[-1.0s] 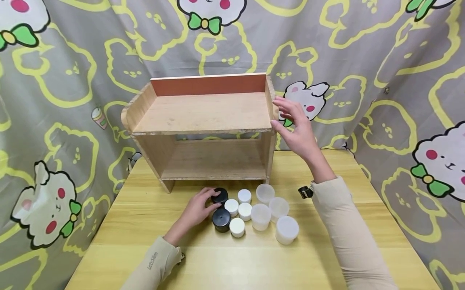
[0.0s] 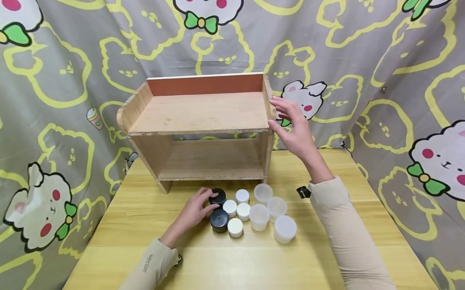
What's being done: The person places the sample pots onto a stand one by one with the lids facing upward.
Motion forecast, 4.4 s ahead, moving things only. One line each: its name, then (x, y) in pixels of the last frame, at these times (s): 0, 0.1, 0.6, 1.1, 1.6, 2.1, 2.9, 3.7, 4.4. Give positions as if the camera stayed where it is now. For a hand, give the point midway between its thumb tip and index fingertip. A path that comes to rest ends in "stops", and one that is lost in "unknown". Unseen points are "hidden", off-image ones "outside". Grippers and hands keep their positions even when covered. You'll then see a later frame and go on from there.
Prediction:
black sample pot: (218, 197) (218, 197) (215, 192) (215, 180) (210, 169) (204, 158) (189, 126) (171, 93) (165, 87)
left hand: (219, 201) (218, 201) (215, 195) (214, 185) (210, 174) (202, 161) (184, 126) (167, 86) (161, 78)

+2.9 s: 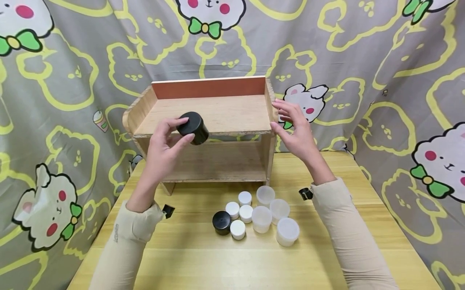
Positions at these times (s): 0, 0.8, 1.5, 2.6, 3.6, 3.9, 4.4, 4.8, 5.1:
black sample pot: (193, 128) (176, 96) (169, 90) (168, 95) stops
left hand: (188, 128) (171, 89) (166, 82) (166, 87) stops

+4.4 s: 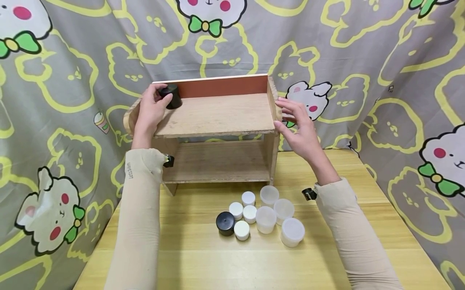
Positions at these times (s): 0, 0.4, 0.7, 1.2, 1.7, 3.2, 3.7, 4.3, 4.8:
black sample pot: (225, 223) (225, 223) (225, 223) (225, 223) (225, 223) (225, 223) (225, 223) (224, 219) (223, 210)
left hand: (168, 88) (168, 88) (168, 87) (165, 85) (181, 98) (226, 218) (228, 224) (228, 221) (225, 212)

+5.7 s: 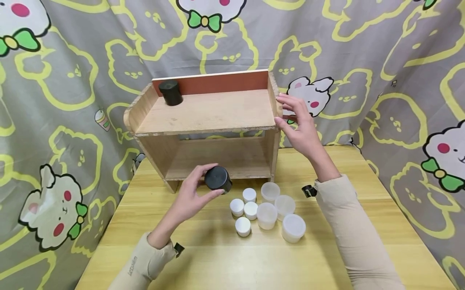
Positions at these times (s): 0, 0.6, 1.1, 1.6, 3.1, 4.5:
black sample pot: (218, 180) (205, 152) (200, 135) (177, 108) (162, 99) (164, 102)
left hand: (220, 179) (208, 152) (203, 133) (178, 101) (158, 92) (160, 93)

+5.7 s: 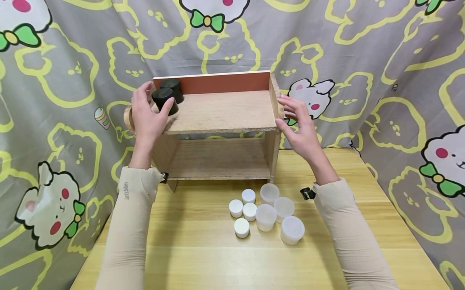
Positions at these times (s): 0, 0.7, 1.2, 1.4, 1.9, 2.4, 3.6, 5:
small white sample pot: (236, 208) (236, 208) (236, 208) (236, 208) (236, 208) (236, 208) (235, 203) (231, 171)
left hand: (161, 90) (195, 116) (227, 159) (235, 173) (241, 194) (239, 203) (237, 203) (233, 169)

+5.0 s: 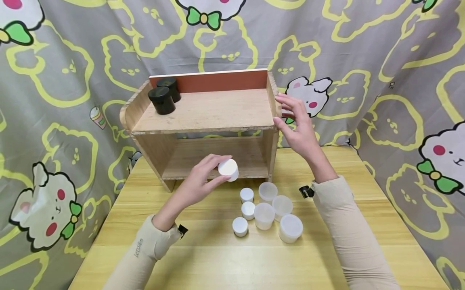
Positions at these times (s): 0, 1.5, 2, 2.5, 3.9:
small white sample pot: (228, 170) (204, 106) (199, 88) (198, 84) (196, 88)
left hand: (230, 168) (205, 102) (201, 85) (198, 77) (194, 78)

